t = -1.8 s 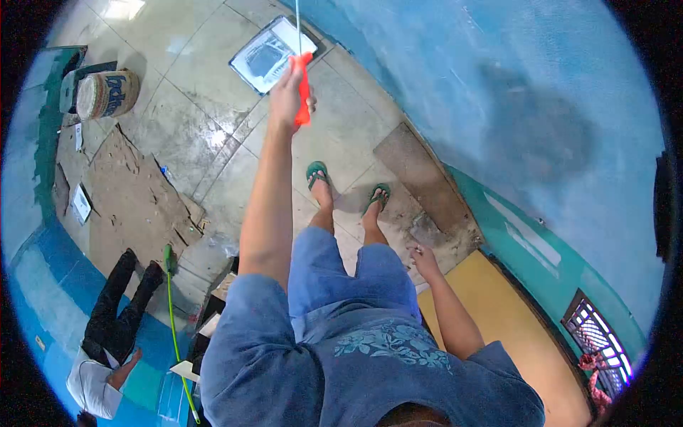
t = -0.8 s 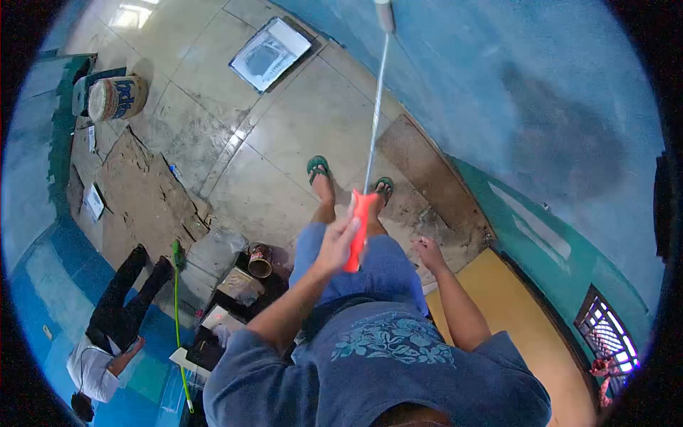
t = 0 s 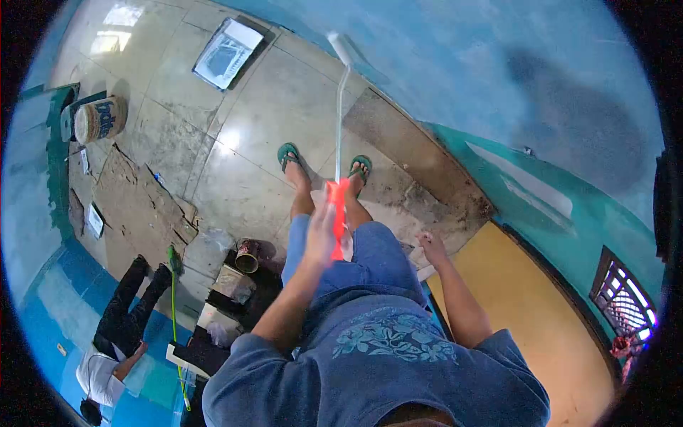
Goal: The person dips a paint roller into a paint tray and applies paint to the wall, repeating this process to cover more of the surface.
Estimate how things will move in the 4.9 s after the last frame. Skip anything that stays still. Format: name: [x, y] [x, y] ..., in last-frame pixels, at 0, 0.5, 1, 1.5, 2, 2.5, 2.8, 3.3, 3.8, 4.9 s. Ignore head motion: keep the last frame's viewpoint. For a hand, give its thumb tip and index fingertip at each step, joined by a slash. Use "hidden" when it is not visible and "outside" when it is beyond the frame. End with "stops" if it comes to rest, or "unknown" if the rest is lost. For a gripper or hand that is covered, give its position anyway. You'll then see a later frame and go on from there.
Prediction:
long paint roller with orange handle: [338, 149] [378, 142] [353, 142] [343, 134] [330, 114] [319, 99] [291, 107] [276, 96] [259, 84] [261, 53]
left hand: [333, 204]/[328, 185] [368, 163]/[375, 163] [329, 165]/[341, 168] [324, 159]/[334, 154] [316, 130]/[326, 131] [311, 114]/[319, 114] [272, 130]/[286, 123] [256, 115]/[269, 109] [240, 104]/[254, 98] [248, 68]/[258, 67]
right hand: [419, 237]/[418, 236] [425, 247]/[423, 246] [422, 241]/[419, 241] [411, 236]/[410, 235] [396, 226]/[395, 226] [381, 219]/[381, 218] [381, 216]/[382, 219] [368, 216]/[367, 215] [362, 211]/[362, 211] [367, 162]/[366, 164]

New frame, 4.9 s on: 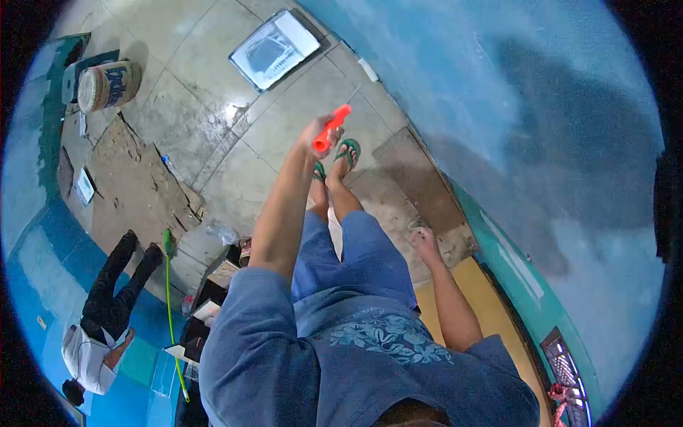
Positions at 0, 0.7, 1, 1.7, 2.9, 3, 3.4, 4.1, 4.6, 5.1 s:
long paint roller with orange handle: [348, 104] [330, 95] [309, 89] [302, 65] [270, 115] [249, 121] [308, 71] [455, 236] [374, 266] [463, 355]
left hand: [331, 117]/[340, 118] [311, 116]/[323, 113] [283, 107]/[299, 106] [285, 77]/[296, 83] [190, 202]/[190, 163] [160, 187]/[164, 154] [148, 113]/[161, 83] [397, 238]/[413, 227] [311, 314]/[309, 293] [390, 391]/[403, 378]
right hand: [412, 234]/[409, 233] [408, 241]/[406, 239] [384, 248]/[380, 248] [362, 237]/[359, 238] [368, 232]/[366, 232] [368, 240]/[367, 242] [352, 278]/[349, 274] [386, 306]/[383, 303] [394, 302]/[391, 302] [403, 301]/[399, 298]

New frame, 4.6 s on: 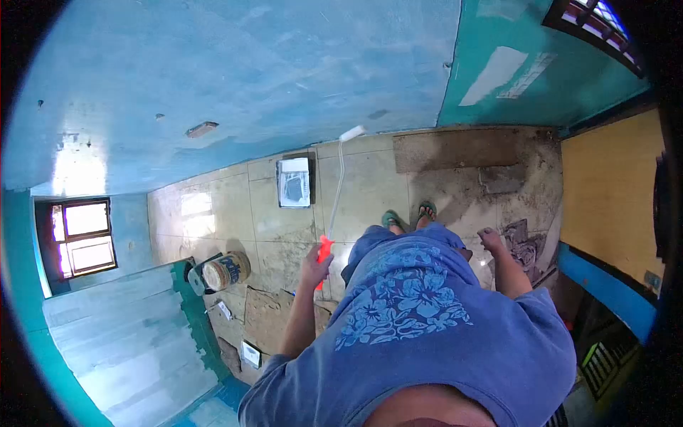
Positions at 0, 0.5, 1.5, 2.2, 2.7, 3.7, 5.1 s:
long paint roller with orange handle: [337, 197] [377, 158] [429, 135] [433, 148] [382, 133] [363, 136] [359, 161]
left hand: [331, 255]/[323, 243] [358, 244]/[347, 220] [428, 239]/[411, 213] [432, 195]/[420, 186] [375, 232]/[361, 206] [352, 224]/[340, 203] [358, 193]/[351, 185]
right hand: [478, 231]/[479, 236] [477, 221]/[477, 224] [520, 211]/[520, 215] [530, 208]/[531, 211] [518, 193]/[518, 199] [518, 195]/[519, 197] [523, 206]/[524, 209]

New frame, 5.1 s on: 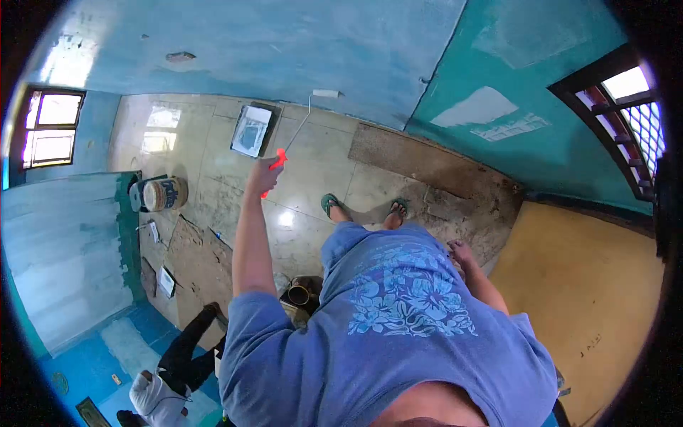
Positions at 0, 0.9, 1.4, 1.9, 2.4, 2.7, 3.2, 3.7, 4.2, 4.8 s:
long paint roller with orange handle: [293, 138] [275, 132] [206, 120] [242, 133] [228, 127] [253, 132] [214, 118] [261, 129] [185, 123] [255, 128]
left hand: [279, 167]/[277, 157] [261, 161]/[261, 153] [183, 170]/[185, 157] [231, 164]/[231, 157] [216, 158]/[217, 151] [245, 156]/[246, 149] [193, 156]/[195, 148] [256, 144]/[256, 143] [160, 174]/[162, 161] [241, 152]/[243, 146]
right hand: [448, 242]/[448, 246] [422, 248]/[422, 250] [394, 209]/[394, 210] [388, 241]/[388, 242] [374, 220]/[376, 221] [379, 250]/[380, 251] [372, 236]/[375, 237] [385, 264]/[386, 262] [371, 227]/[374, 230] [373, 240]/[374, 241]

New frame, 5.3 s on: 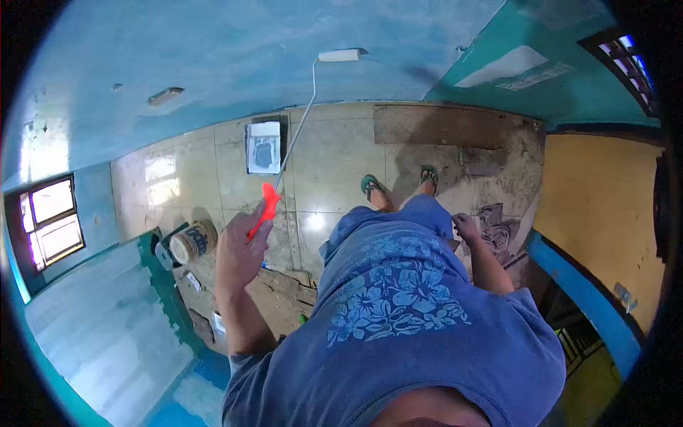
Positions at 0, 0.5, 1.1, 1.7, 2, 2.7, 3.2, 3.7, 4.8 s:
long paint roller with orange handle: [292, 144] [361, 135] [366, 141] [420, 139] [405, 165] [283, 267] [251, 288] hidden [160, 249]
left hand: [271, 223]/[267, 203] [362, 151]/[360, 151] [348, 239]/[340, 219] [420, 165]/[415, 160] [400, 184]/[392, 183] [317, 288]/[318, 287] [283, 296]/[284, 296] unknown
right hand: [452, 217]/[451, 219] [495, 227]/[495, 233] [495, 199]/[495, 203] [503, 218]/[502, 220] [510, 211]/[509, 209] [428, 164]/[429, 166] [216, 376]/[218, 377] unknown

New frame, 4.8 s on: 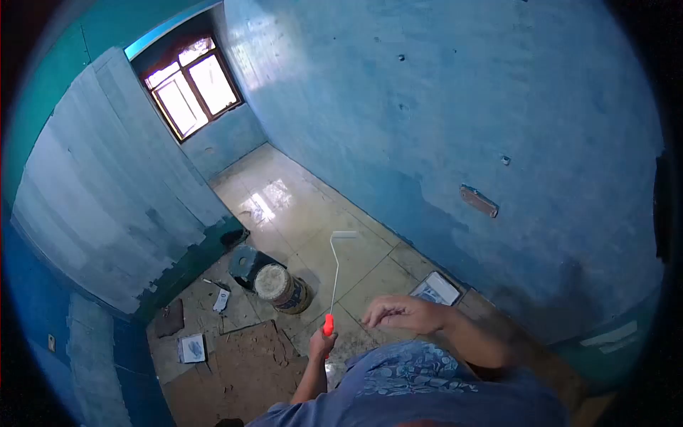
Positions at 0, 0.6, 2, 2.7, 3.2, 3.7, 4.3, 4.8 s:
long paint roller with orange handle: [335, 286] [361, 294] [435, 321] [428, 313] [432, 296] [436, 293] [421, 309] [430, 295]
left hand: [334, 334]/[327, 331] [347, 330]/[342, 332] [428, 350]/[425, 349] [421, 329]/[420, 327] [423, 310]/[424, 307] [431, 305]/[430, 304] [407, 324]/[407, 321] [425, 306]/[426, 307]
right hand: [384, 324]/[373, 326] [468, 416]/[466, 417] [507, 344]/[507, 345] [491, 350]/[492, 354] [482, 351]/[481, 354] stops

